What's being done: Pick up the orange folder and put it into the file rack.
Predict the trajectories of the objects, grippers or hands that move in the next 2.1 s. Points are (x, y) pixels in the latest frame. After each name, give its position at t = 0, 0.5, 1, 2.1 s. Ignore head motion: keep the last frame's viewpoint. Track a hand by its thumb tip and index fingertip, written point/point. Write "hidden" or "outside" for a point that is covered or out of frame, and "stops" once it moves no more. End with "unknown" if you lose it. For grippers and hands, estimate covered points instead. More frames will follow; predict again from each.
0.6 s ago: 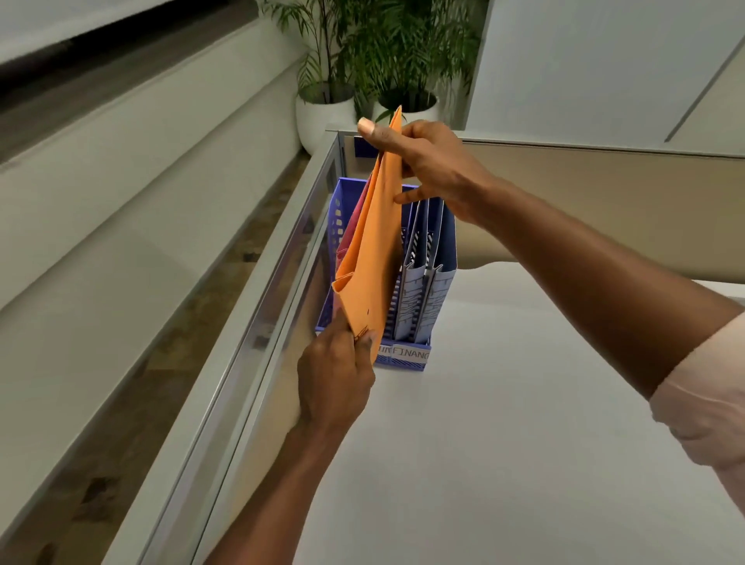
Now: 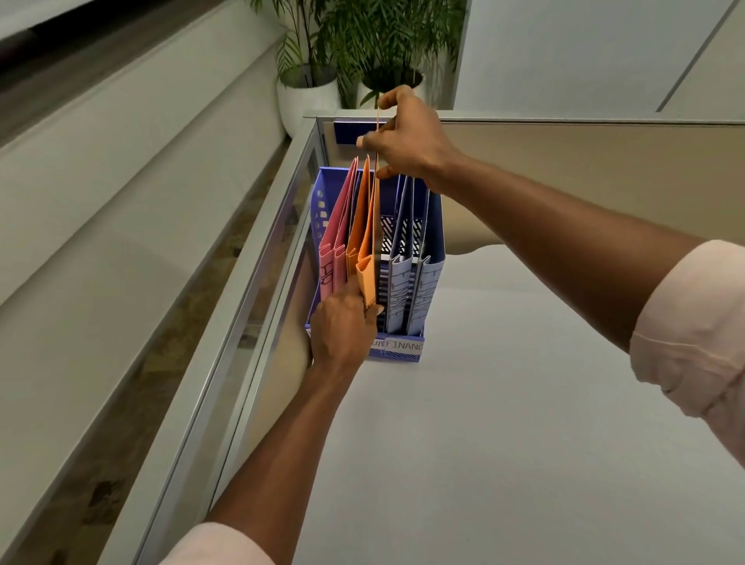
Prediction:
orange folder: (371, 233) (374, 246) (374, 251) (377, 252)
left hand: (380, 301)/(358, 276) (374, 285)/(362, 282) (370, 290)/(357, 290) (345, 317)/(355, 230)
right hand: (364, 145)/(383, 114) (356, 214)/(362, 196) (359, 230)/(368, 219) (374, 289)/(394, 223)

